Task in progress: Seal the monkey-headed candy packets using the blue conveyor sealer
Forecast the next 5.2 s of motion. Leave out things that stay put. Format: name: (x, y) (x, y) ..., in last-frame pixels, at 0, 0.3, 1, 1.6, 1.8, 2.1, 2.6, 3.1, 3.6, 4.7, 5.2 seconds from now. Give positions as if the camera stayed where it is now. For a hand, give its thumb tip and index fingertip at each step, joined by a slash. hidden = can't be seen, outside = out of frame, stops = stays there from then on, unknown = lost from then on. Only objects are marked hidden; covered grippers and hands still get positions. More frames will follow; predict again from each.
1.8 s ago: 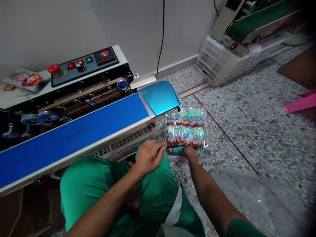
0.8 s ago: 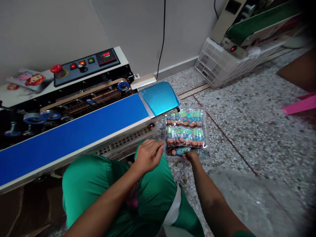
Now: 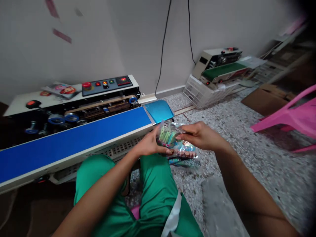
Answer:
bunch of monkey-headed candy packets: (168, 137) (134, 122) (114, 110) (103, 105) (97, 105) (96, 106) (104, 106) (106, 109) (108, 111) (103, 113) (110, 113)
monkey-headed candy packet: hidden hidden (123, 98) (131, 86) (138, 101) (143, 109) (118, 115) (78, 126) (78, 126) hidden hidden
monkey-headed candy packet: hidden hidden hidden hidden hidden hidden hidden (131, 97) (132, 99) (140, 107) (114, 115)
left hand: (170, 152)/(168, 125) (142, 133)/(136, 121) (122, 113)/(117, 109) (112, 108)/(108, 105) (107, 109)/(103, 106) (105, 109)/(102, 106) (114, 112)/(109, 109) (116, 115)/(111, 111) (117, 117)/(113, 113) (113, 115)/(109, 113) (117, 117)/(115, 115)
right hand: (178, 138)/(187, 141) (142, 113)/(142, 110) (129, 96)/(128, 96) (140, 85)/(136, 85) (143, 94)/(142, 96) (144, 103)/(144, 106) (127, 97)/(123, 95) (145, 96)/(141, 95) (146, 98)/(143, 100) (147, 103)/(149, 106) (123, 106)/(120, 104)

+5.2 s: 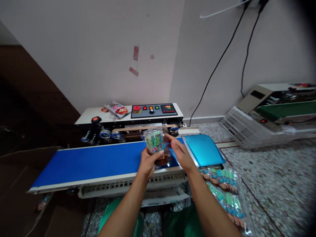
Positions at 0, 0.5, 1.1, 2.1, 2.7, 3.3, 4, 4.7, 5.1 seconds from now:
bunch of monkey-headed candy packets: (156, 144) (157, 146) (152, 145) (154, 146) (155, 147) (153, 146) (149, 146) (156, 149) (152, 149)
monkey-headed candy packet: (158, 146) (121, 152) (121, 152) hidden hidden hidden hidden hidden hidden
monkey-headed candy packet: hidden (173, 139) (188, 141) (131, 151) (131, 151) hidden hidden hidden hidden
monkey-headed candy packet: hidden hidden hidden hidden (173, 146) (129, 152) (129, 152) hidden hidden
monkey-headed candy packet: hidden hidden hidden hidden hidden (188, 144) (142, 150) (89, 157) (89, 157)
monkey-headed candy packet: hidden hidden hidden hidden hidden hidden (170, 142) (170, 150) (182, 145)
left hand: (164, 151)/(160, 146) (166, 153)/(165, 147) (162, 152)/(159, 145) (162, 152)/(157, 145) (161, 152)/(156, 145) (160, 152)/(156, 149) (160, 150)/(156, 145) (161, 151)/(161, 145) (156, 151)/(156, 146)
right hand: (173, 140)/(167, 135) (181, 139)/(179, 137) (192, 135)/(191, 136) unknown

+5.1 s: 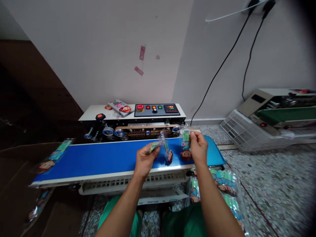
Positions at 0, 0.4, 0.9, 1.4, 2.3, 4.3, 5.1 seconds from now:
monkey-headed candy packet: (186, 144) (181, 141) (152, 145) (112, 151) hidden hidden hidden
monkey-headed candy packet: (166, 149) (169, 155) (174, 144) (183, 141) (120, 150) hidden hidden
bunch of monkey-headed candy packets: hidden hidden hidden hidden hidden (203, 219) (245, 212)
left hand: (160, 149)/(159, 144) (160, 153)/(161, 149) (157, 148)/(157, 143) (163, 151)/(162, 146) (167, 153)/(166, 146) (214, 204)/(214, 198) (247, 229)/(238, 196)
right hand: (193, 134)/(189, 133) (187, 134)/(186, 133) (179, 137)/(176, 138) (187, 135)/(187, 135) (194, 136)/(193, 137) (209, 214)/(210, 213) outside/(276, 229)

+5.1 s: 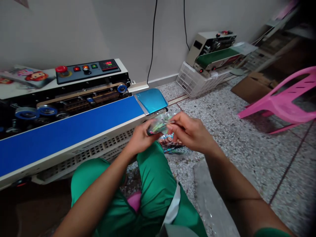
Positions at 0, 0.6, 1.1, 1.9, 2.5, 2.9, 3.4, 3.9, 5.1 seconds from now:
bunch of monkey-headed candy packets: (159, 126) (142, 129) (147, 130) (138, 138) (107, 110) (107, 109) (107, 110) (105, 109) (95, 107)
small bunch of monkey-headed candy packets: hidden hidden (167, 151) (157, 131) hidden hidden hidden hidden hidden
monkey-headed candy packet: hidden hidden hidden hidden (103, 86) (114, 90) (131, 93) (126, 95) outside
left hand: (164, 136)/(162, 121) (150, 133)/(147, 131) (154, 133)/(153, 128) (148, 148)/(150, 135) (115, 116)/(117, 111) (113, 111)/(115, 109) (113, 111)/(113, 112) (110, 109)/(109, 109) (101, 107)/(98, 108)

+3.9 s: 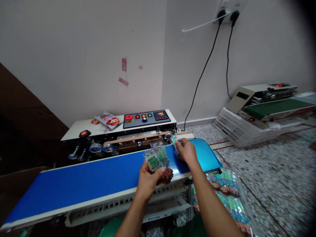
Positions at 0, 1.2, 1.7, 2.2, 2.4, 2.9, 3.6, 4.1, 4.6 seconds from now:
bunch of monkey-headed candy packets: (159, 162) (149, 157) (151, 158) (147, 158) (149, 159) (150, 157) (144, 157) (146, 157) (140, 157)
monkey-headed candy packet: (176, 145) (83, 175) (83, 175) hidden hidden hidden hidden hidden hidden
monkey-headed candy packet: hidden (187, 147) (170, 149) (132, 160) (132, 160) (132, 160) hidden hidden hidden
monkey-headed candy packet: hidden hidden hidden (175, 146) (183, 149) (166, 155) (102, 169) (102, 169) hidden
monkey-headed candy packet: hidden hidden hidden hidden hidden hidden (175, 150) (172, 148) (144, 157)
monkey-headed candy packet: hidden hidden hidden hidden hidden hidden (155, 155) (157, 156) (176, 149)
left hand: (166, 167)/(160, 161) (156, 160)/(150, 157) (157, 162)/(152, 158) (154, 160)/(150, 157) (156, 162)/(151, 158) (157, 162)/(151, 157) (151, 159)/(148, 155) (153, 159)/(150, 156) (154, 160)/(153, 156)
right hand: (177, 141)/(178, 142) (190, 141)/(188, 144) (175, 143)/(175, 143) (181, 142)/(177, 143) (189, 142)/(188, 145) (170, 146)/(167, 145) (184, 142)/(179, 143) (179, 141)/(179, 143) (183, 143)/(177, 142)

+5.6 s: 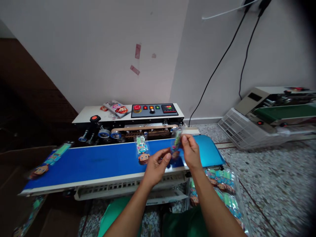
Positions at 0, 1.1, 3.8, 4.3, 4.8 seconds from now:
left hand: (169, 154)/(171, 152) (202, 182)/(200, 175) (216, 200)/(217, 199) (217, 199)/(217, 198) (226, 209)/(223, 209)

